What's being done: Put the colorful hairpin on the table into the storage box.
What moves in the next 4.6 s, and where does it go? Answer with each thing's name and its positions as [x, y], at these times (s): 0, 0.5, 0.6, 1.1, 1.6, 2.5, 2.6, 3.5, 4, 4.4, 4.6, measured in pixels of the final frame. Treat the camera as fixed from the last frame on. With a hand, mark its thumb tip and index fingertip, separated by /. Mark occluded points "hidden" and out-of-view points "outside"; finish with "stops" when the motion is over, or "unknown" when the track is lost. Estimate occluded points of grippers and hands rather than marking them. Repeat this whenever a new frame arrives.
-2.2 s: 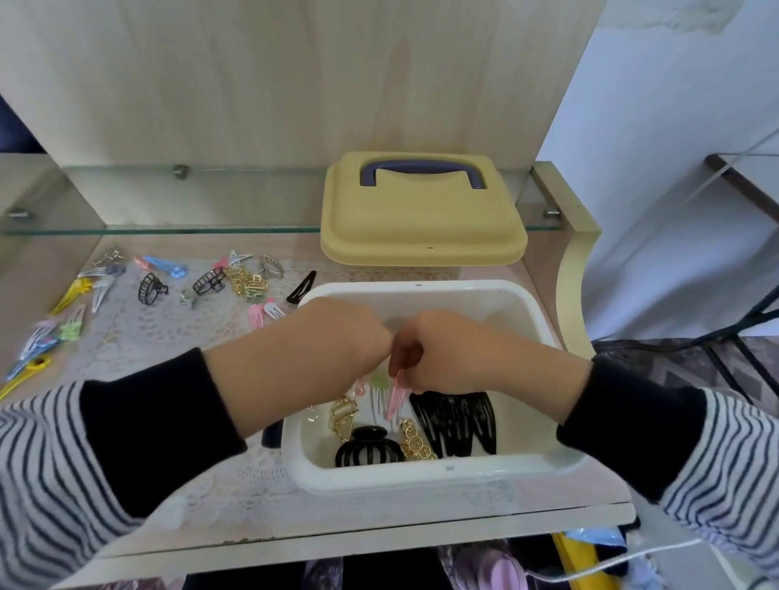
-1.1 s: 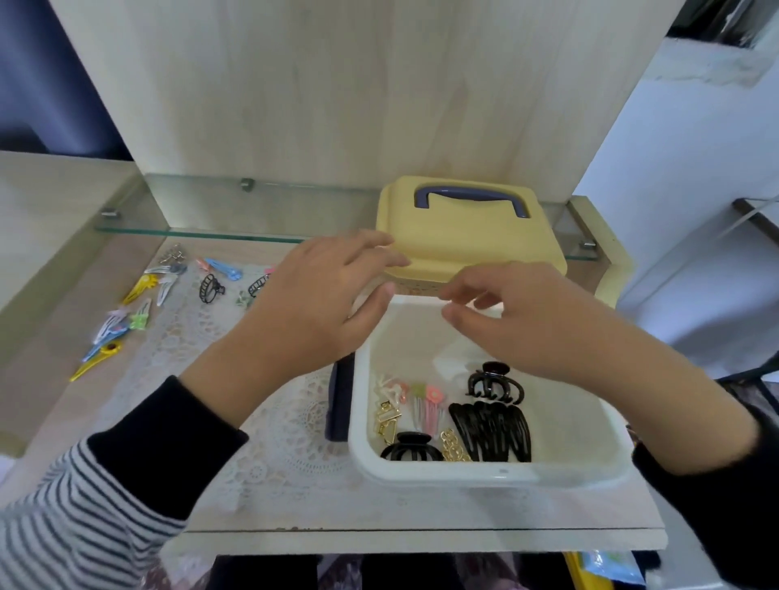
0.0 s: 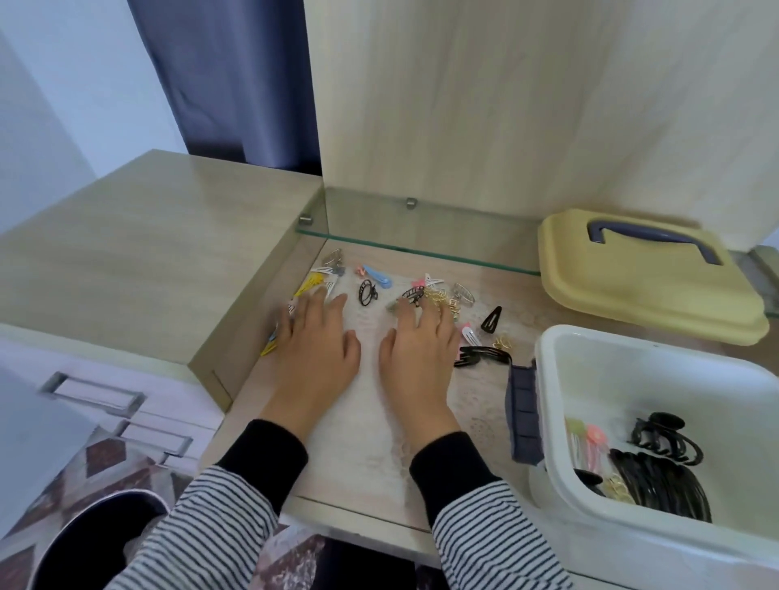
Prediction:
dark wire claw clip: [368, 292] [370, 300] [368, 306] [355, 286] [529, 260] [607, 409] [603, 413] [601, 423] [583, 411] stops
dark lattice claw clip: [411, 294] [410, 301] [405, 309] [402, 279] [630, 239] [639, 426] [634, 426] [627, 433] stops
left hand: [347, 334]/[338, 299] [363, 313]/[370, 290] [371, 314]/[370, 297] [366, 284]/[371, 280] [534, 272]/[534, 256] [595, 384]/[595, 397] [589, 384]/[590, 396] [573, 381]/[579, 393] [666, 355]/[662, 336] [545, 266]/[562, 252] [429, 258]/[441, 244]
right hand: [396, 342]/[405, 308] [412, 324]/[412, 310] [413, 323]/[411, 314] [403, 294]/[410, 285] [637, 199]/[606, 207] [650, 425]/[630, 413] [634, 426]/[624, 407] [633, 422]/[612, 393] [660, 374]/[642, 364] [597, 291]/[576, 273] [496, 288]/[489, 270]

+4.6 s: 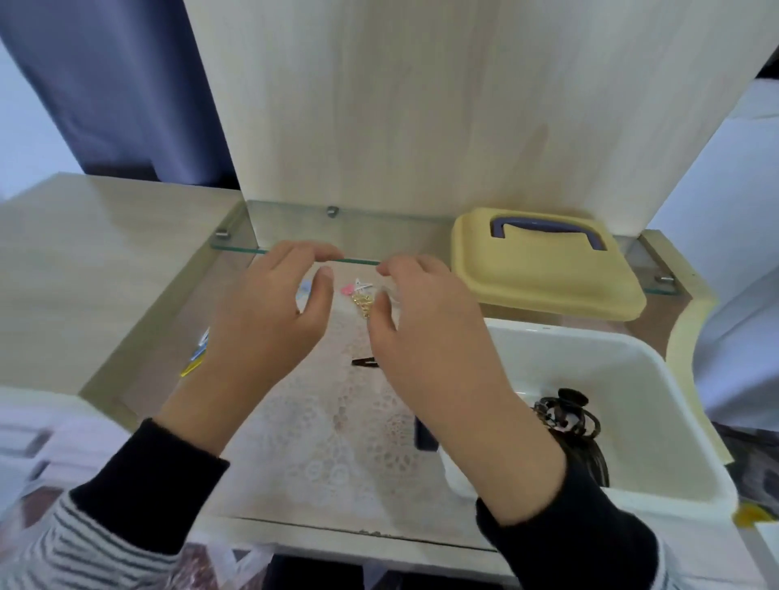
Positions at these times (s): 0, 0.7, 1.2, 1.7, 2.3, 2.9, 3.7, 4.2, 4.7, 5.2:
tiny green claw clip: [319, 319] [319, 319] [317, 327] [312, 326] [290, 318] [443, 283] [487, 377] hidden hidden hidden
pink snap hairpin: hidden hidden hidden [340, 343] [324, 340] [515, 274] [518, 418] [508, 425] [497, 430] [497, 430]
left hand: [322, 265]/[337, 250] [313, 331]/[313, 304] [318, 336]/[317, 319] [314, 329]/[317, 321] [303, 321]/[294, 312] [465, 296]/[457, 282] [478, 362]/[490, 367] [485, 362]/[498, 381] [470, 363]/[491, 358] [506, 357]/[511, 331]
right hand: [379, 289]/[377, 272] [349, 351]/[373, 323] [360, 359]/[369, 339] [350, 350]/[352, 348] [328, 349]/[325, 342] [497, 267]/[492, 242] [526, 404]/[514, 403] [521, 412]/[501, 407] [532, 376]/[509, 377] [534, 336]/[532, 327]

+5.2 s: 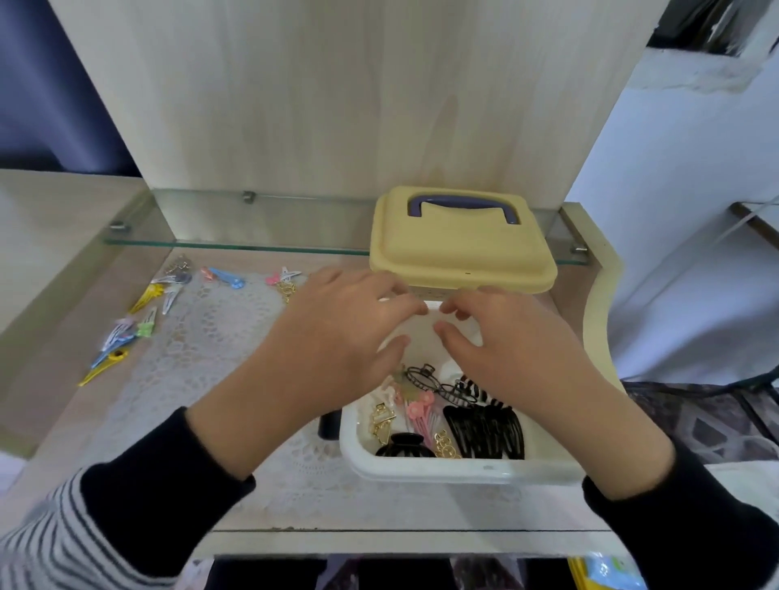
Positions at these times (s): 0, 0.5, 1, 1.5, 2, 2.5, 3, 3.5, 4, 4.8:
yellow sunflower hairpin: [105, 365] [105, 365] [105, 365] [105, 365] [105, 365] [129, 366] [124, 378] [132, 334] [363, 304] [422, 377]
white hairpin with green ornament: [146, 324] [146, 324] [146, 324] [146, 324] [146, 324] [148, 326] [214, 317] [302, 306] [422, 290] [443, 391]
left hand: [406, 339]/[415, 311] [214, 280]/[217, 261] [166, 365]/[131, 333] [120, 381]/[96, 332] [131, 371]/[137, 351] [133, 374]/[145, 351] [147, 373]/[143, 354] [156, 333]/[145, 314] [371, 303]/[371, 281] [420, 370]/[438, 366]
right hand: [435, 315]/[438, 305] [251, 287]/[257, 260] [208, 354]/[219, 324] [148, 344]/[141, 310] [171, 345]/[146, 306] [159, 330]/[146, 315] [162, 329]/[156, 307] [163, 300]/[161, 273] [415, 286]/[409, 284] [439, 379]/[441, 371]

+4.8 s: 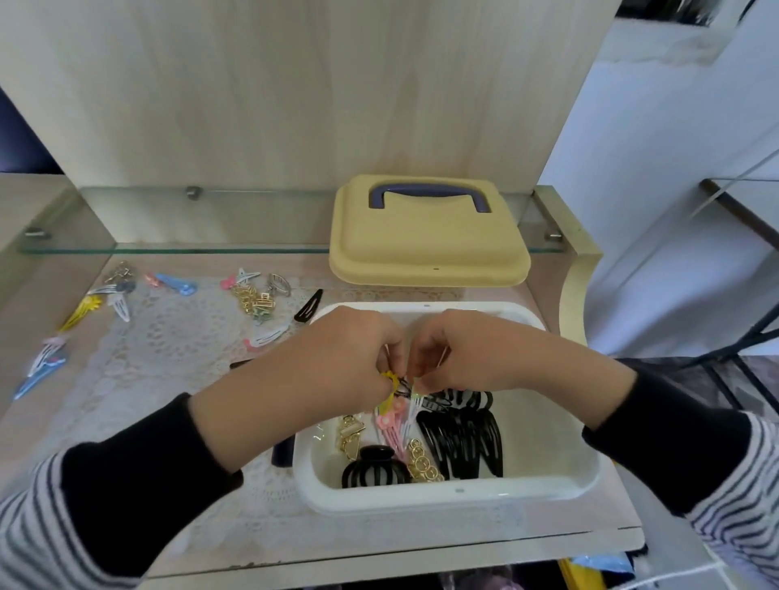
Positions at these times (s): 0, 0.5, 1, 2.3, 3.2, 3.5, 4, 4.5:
yellow sunflower hairpin: [389, 389] [384, 426] [380, 430] hidden [370, 413] stops
white hairpin with green ornament: [415, 399] [409, 425] [407, 427] hidden [407, 427] stops
blue snap hairpin: [39, 377] [39, 377] [39, 377] hidden hidden hidden [95, 399] [91, 401]
left hand: [388, 380]/[408, 375] [400, 391]/[403, 387] [382, 374]/[386, 379] [111, 292]/[123, 265] [79, 395]/[73, 367] [71, 397]/[97, 377] [91, 392]/[104, 371] [96, 389]/[103, 370]
right hand: [410, 386]/[411, 379] [405, 406]/[401, 404] [400, 394]/[398, 392] [173, 298]/[166, 256] [225, 392]/[233, 339] [227, 392]/[232, 350] [229, 385]/[250, 347] [227, 388]/[239, 379]

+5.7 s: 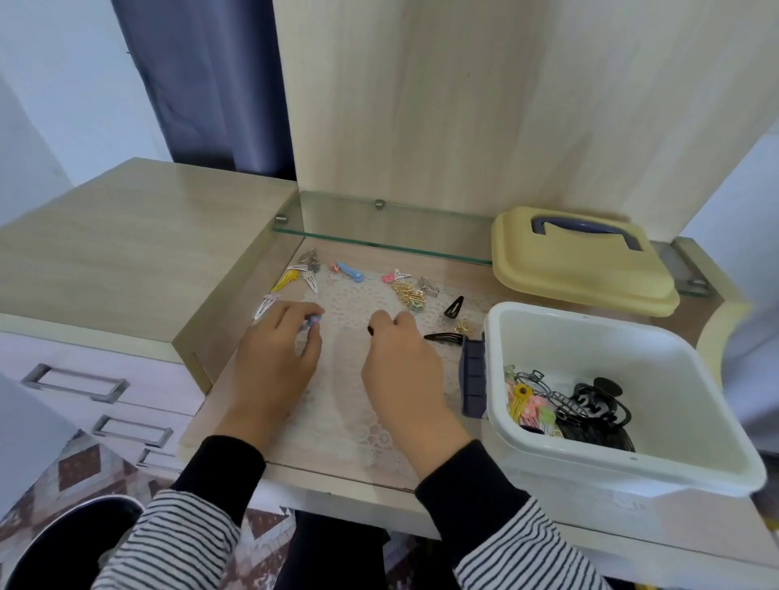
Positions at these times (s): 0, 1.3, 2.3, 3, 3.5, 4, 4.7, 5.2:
blue snap hairpin: [310, 321] [561, 399] [543, 416] stops
long black hair clip: [371, 330] [628, 420] [615, 429] [624, 423] hidden hidden hidden hidden
left hand: [313, 322]/[317, 310] [570, 382]/[578, 383] [546, 371]/[564, 386] [524, 277]/[537, 270] [347, 261]/[354, 243] [310, 332]/[282, 305] [302, 309]/[294, 285] [291, 302]/[294, 294]
right hand: [383, 342]/[373, 319] [627, 395]/[610, 399] [613, 396]/[592, 409] [577, 296]/[569, 301] [409, 269]/[401, 250] [369, 335]/[388, 310] [382, 339]/[392, 325] [380, 337]/[383, 332]

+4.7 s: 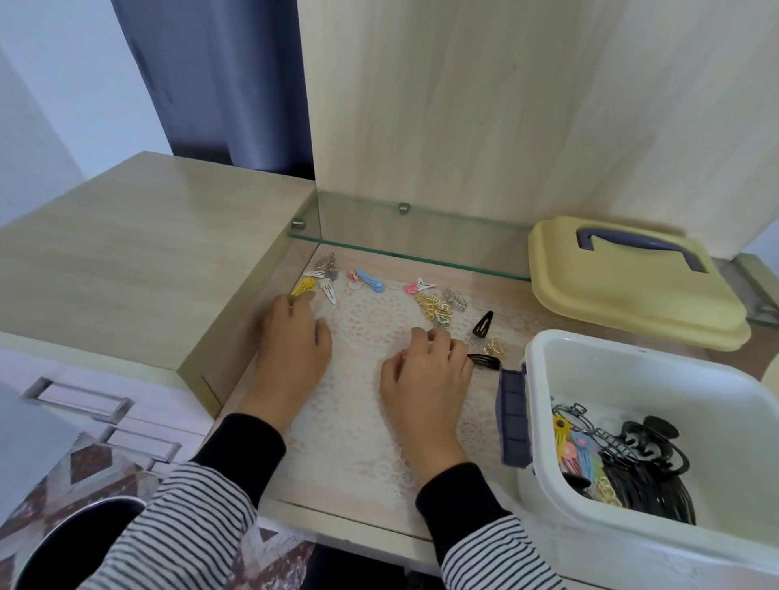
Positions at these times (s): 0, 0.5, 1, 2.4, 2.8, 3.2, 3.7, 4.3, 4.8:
white hairpin with pale pink ornament: hidden hidden hidden [606, 316] [600, 418] [579, 447] [574, 440] [567, 432] [567, 432]
white hairpin with bright pink ornament: hidden hidden hidden [659, 356] [646, 437] [606, 460] stops
left hand: [318, 322]/[308, 296] [305, 314]/[308, 304] [300, 315]/[313, 289] [608, 309]/[621, 285] [611, 396]/[620, 391] [580, 412]/[581, 407] [602, 402]/[600, 390] [518, 276]/[528, 272] [348, 339]/[351, 312]
right hand: [404, 359]/[415, 344] [401, 356]/[404, 351] [405, 361]/[405, 345] [641, 349]/[643, 339] [634, 417]/[628, 411] [602, 430]/[587, 427] [625, 402]/[604, 398] [581, 302]/[567, 297] [382, 338]/[384, 314]

